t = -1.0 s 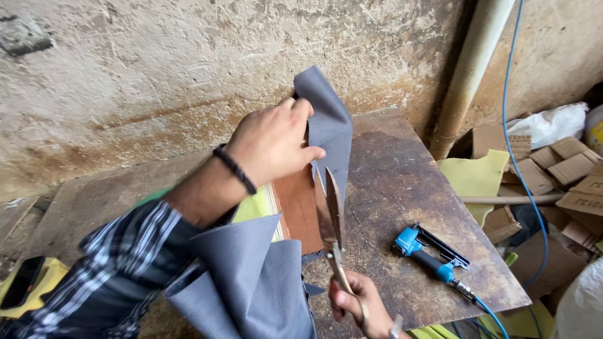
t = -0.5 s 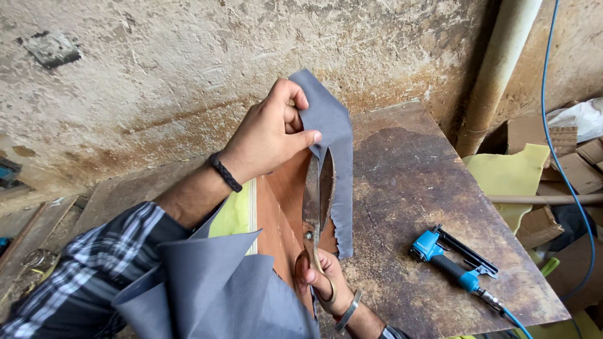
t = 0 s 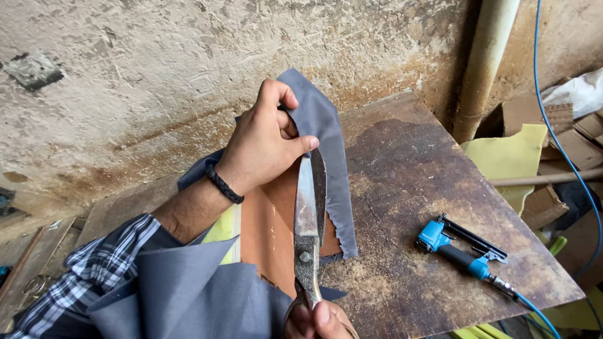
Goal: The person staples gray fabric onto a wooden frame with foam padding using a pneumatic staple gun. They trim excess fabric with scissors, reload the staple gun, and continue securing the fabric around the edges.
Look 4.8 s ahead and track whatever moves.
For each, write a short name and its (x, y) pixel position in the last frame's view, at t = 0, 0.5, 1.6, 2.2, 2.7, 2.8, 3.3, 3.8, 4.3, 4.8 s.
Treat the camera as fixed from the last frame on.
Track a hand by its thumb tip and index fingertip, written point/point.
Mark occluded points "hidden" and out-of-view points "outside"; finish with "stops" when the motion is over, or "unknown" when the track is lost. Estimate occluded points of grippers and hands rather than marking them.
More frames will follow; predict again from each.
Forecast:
large metal scissors: (306, 254) (307, 256) (356, 237) (364, 143) (380, 169) (378, 202) (362, 228) stops
foam-padded wooden frame with gray fabric: (259, 235) (264, 241) (271, 238) (275, 220) (277, 217) (272, 208) (252, 211) (238, 202) (226, 211) (223, 221)
left hand: (314, 142)/(291, 106) (325, 147)/(300, 117) (316, 150)/(295, 128) (313, 173)/(291, 149) (298, 190)/(294, 176) (276, 170)/(252, 148) (247, 157)/(239, 143) (219, 149)/(214, 147) (205, 161)/(209, 157) (217, 155)/(219, 146)
right hand: (323, 309)/(311, 328) (324, 293)/(306, 328) (368, 274)/(362, 296) (398, 198)/(389, 202) (376, 194)/(387, 206) (370, 212)/(381, 224) (356, 224)/(363, 218) (226, 130)/(220, 100) (249, 174)/(231, 156) (247, 184)/(217, 173)

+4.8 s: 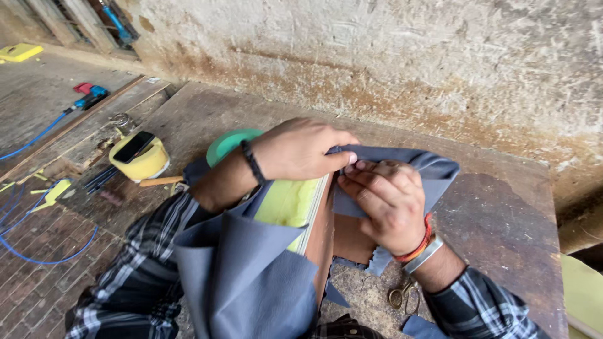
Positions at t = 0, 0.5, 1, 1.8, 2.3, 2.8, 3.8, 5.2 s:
blue pneumatic staple gun: outside outside outside outside (431, 268) (408, 262) outside outside
foam-padded wooden frame with gray fabric: (316, 226) (311, 217) (339, 235) (371, 252) (361, 245) (354, 241) (353, 257) (330, 239)
left hand: (350, 159)/(354, 146) (334, 157)/(335, 140) (364, 174)/(363, 160) (391, 182)/(392, 173) (386, 180)/(385, 171) (403, 184)/(382, 177) (457, 171)/(450, 167) (459, 152)/(436, 169)
right hand: (359, 205)/(340, 179) (359, 202)/(339, 194) outside/(479, 322) outside/(470, 323) (399, 289)/(401, 281) (378, 285)/(389, 268) (453, 284)/(456, 271) (426, 216)/(399, 220)

